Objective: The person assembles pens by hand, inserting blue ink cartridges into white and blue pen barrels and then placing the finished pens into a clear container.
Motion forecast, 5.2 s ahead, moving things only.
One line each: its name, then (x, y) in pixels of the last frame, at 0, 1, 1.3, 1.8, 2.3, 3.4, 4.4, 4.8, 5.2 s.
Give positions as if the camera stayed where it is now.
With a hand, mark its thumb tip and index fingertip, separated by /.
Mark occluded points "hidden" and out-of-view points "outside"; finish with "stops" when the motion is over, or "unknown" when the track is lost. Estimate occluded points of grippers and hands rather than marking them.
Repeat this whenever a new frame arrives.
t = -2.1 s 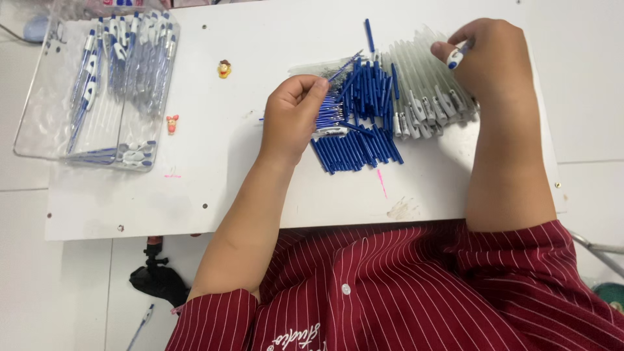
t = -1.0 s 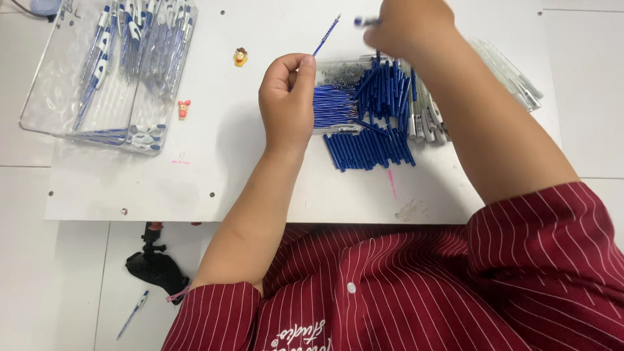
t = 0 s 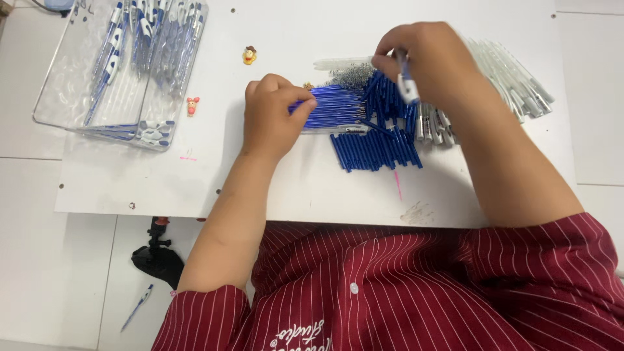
white and blue retractable pen: (406, 78) (544, 100) (548, 100) (555, 108) (513, 109) (484, 120) (456, 126) (470, 129) (480, 116)
white and blue retractable pen: hidden hidden hidden hidden (323, 40) (379, 109) (371, 110) (373, 113) (327, 120)
dark blue pen plunger: hidden hidden hidden hidden hidden hidden (397, 67) (400, 69) (416, 81)
left hand: (312, 101)/(314, 98) (151, 67)/(135, 78) (134, 77)/(126, 82) (138, 80)/(132, 103) (314, 61)/(344, 54) (372, 129)/(385, 88) (364, 137)/(386, 72) (360, 138)/(388, 74) (331, 107)/(331, 44)
right hand: (374, 60)/(380, 60) (487, 71)/(493, 60) (495, 63)/(495, 66) (511, 67)/(511, 58) (487, 72)/(429, 60) (434, 68)/(408, 60) (389, 101)/(388, 90) (428, 69)/(403, 70) (414, 74)/(417, 70)

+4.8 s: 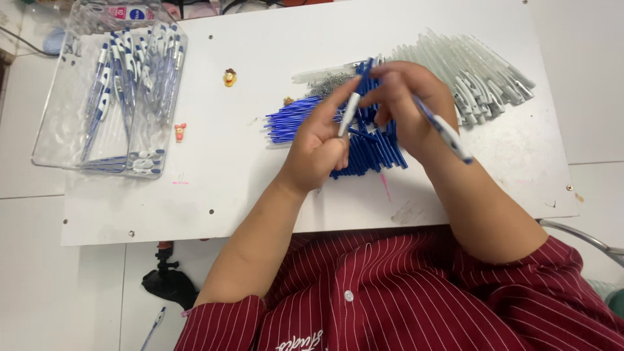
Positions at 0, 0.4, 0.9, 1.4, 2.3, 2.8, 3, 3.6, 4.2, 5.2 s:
white and blue retractable pen: (441, 127) (450, 113) (312, 175) (331, 163) (582, 80) (450, 66) (465, 63) (411, 87) (407, 94) (485, 128)
white and blue retractable pen: (346, 121) (303, 132) (263, 103) (293, 107) (472, 33) hidden hidden hidden hidden hidden
dark blue pen plunger: (365, 76) (384, 85) (319, 157) hidden hidden hidden hidden hidden hidden hidden
thin blue ink cartridge: hidden hidden hidden hidden (377, 104) (367, 96) (367, 97) (293, 114) hidden hidden
left hand: (338, 147)/(356, 81) (305, 119)/(297, 59) (261, 101)/(236, 52) (290, 100)/(268, 63) (358, 123)/(364, 126) (346, 114)/(353, 116) (346, 114)/(353, 114) (289, 115)/(293, 114) (205, 89)/(209, 87) (150, 58)/(163, 35)
right hand: (389, 74)/(369, 75) (381, 79)/(383, 74) (308, 168)/(308, 146) (314, 145)/(312, 113) outside (481, 63)/(439, 65) (425, 50)/(438, 50) (372, 64)/(375, 70) (383, 74)/(387, 58) (417, 79)/(408, 76)

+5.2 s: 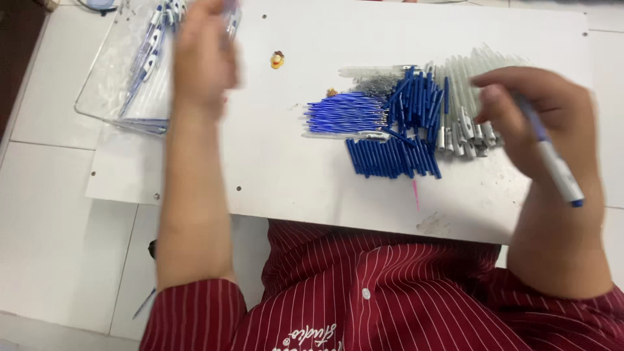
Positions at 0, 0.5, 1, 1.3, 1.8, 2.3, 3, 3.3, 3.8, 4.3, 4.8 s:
white and blue retractable pen: (546, 148) (530, 134) (479, 142) (480, 140) (545, 123) (536, 108) (491, 129) (508, 140) (532, 111) (344, 172) (366, 184)
white and blue retractable pen: (232, 21) (404, 83) (407, 95) (410, 97) (399, 132) (395, 139) (391, 129) (397, 123) (338, 120) (308, 90) (320, 90)
dark blue pen plunger: hidden hidden hidden hidden hidden (448, 92) (431, 72) (434, 67) (448, 91) (342, 148) hidden
left hand: (216, 25)/(232, 4) (397, 97)/(416, 96) (401, 108)/(420, 92) (403, 110)/(421, 91) (401, 134)/(418, 86) (400, 143)/(436, 99) (394, 135)/(422, 83) (396, 136)/(419, 78) (347, 109)/(362, 59) (305, 82)/(299, 41) (319, 87)/(315, 42)
right hand: (484, 88)/(473, 84) (456, 90)/(433, 82) (420, 107)/(424, 95) (417, 108)/(423, 93) (488, 67)/(456, 64) (459, 75)/(448, 87) (424, 109)/(415, 85) (435, 102)/(419, 84) (460, 73)/(459, 79) (333, 152)/(337, 135) (349, 160)/(343, 155)

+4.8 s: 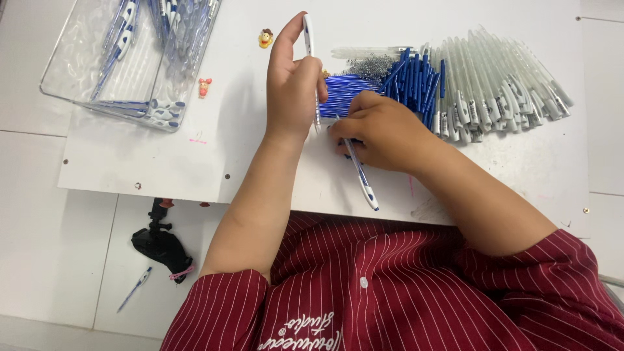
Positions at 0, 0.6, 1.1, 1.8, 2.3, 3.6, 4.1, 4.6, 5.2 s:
white and blue retractable pen: (360, 171) (375, 146) (544, 94) (592, 50) (537, 59) (382, 92) (512, 87) (526, 88) (571, 121)
white and blue retractable pen: (313, 70) (346, 85) (459, 60) (556, 85) hidden hidden hidden hidden hidden
thin blue ink cartridge: hidden hidden (415, 96) (406, 75) (406, 78) (326, 87) hidden hidden hidden
left hand: (313, 67)/(307, 16) (346, 69)/(326, 46) (398, 109)/(410, 119) (382, 96)/(392, 98) (382, 98)/(390, 95) (323, 94)/(325, 82) (135, 5)/(137, 17) (126, 48)/(130, 45) (372, 83)/(395, 64)
right hand: (343, 146)/(336, 141) (350, 116)/(358, 99) (499, 27)/(482, 37) (551, 32)/(560, 39) (516, 47)/(526, 50) (372, 67)/(375, 64) (476, 49)/(480, 44) (495, 44)/(492, 43) (553, 45)/(491, 30)

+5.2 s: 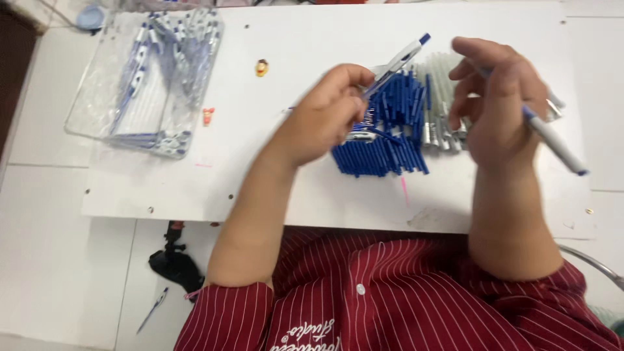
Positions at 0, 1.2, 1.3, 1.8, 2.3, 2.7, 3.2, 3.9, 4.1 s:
white and blue retractable pen: (541, 129) (456, 129) (455, 127) (484, 116) (510, 114) (462, 127) (462, 136) (434, 105) (417, 107)
white and blue retractable pen: (386, 74) (382, 99) (381, 101) (381, 131) (377, 113) (376, 111) stops
dark blue pen plunger: hidden hidden hidden hidden (410, 71) (407, 67) (403, 67) (431, 73) hidden
left hand: (355, 104)/(377, 85) (394, 112)/(390, 90) (393, 113)/(388, 92) (393, 139)/(411, 93) (388, 123)/(400, 77) (387, 118)/(397, 72) (383, 119)/(395, 69) (376, 115)/(389, 72) (375, 119)/(389, 76)
right hand: (512, 61)/(459, 50) (394, 104)/(395, 94) (394, 104)/(393, 96) (413, 87)/(407, 92) (487, 71)/(430, 56) (402, 104)/(395, 87) (397, 102)/(392, 94) (420, 76)/(432, 64) (415, 82)/(429, 65)

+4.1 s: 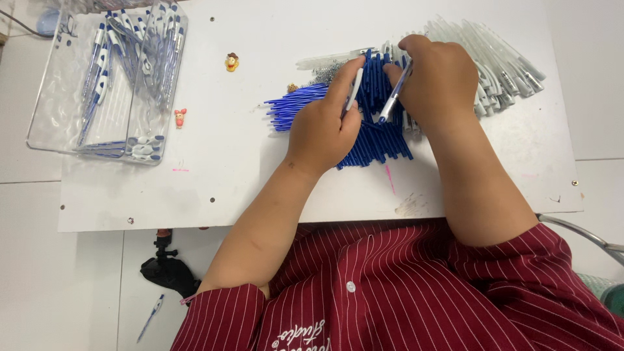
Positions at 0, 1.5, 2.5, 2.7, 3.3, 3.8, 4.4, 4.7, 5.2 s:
white and blue retractable pen: (396, 91) (542, 21) (400, 89) (369, 88) (438, 86) (477, 80) (501, 88) (467, 108) (436, 110)
white and blue retractable pen: (353, 96) (513, 59) hidden hidden hidden hidden hidden hidden hidden
thin blue ink cartridge: hidden (377, 73) (293, 103) (296, 107) hidden hidden hidden hidden hidden
white and blue retractable pen: hidden hidden hidden hidden hidden hidden (410, 81) (377, 79) (362, 84)
left hand: (350, 107)/(361, 62) (349, 87)/(358, 92) (286, 107)/(291, 104) (286, 111)/(289, 106) (112, 60)/(120, 62) (120, 107)/(120, 104) (373, 148)/(374, 148) (373, 91)/(386, 86) (366, 95)/(378, 68)
right hand: (391, 64)/(404, 46) outside (358, 65)/(367, 73) (348, 59)/(353, 60) (407, 52)/(417, 45) (442, 49)/(448, 45) (418, 48)/(406, 61) (413, 48)/(385, 57) (375, 94)/(376, 79)

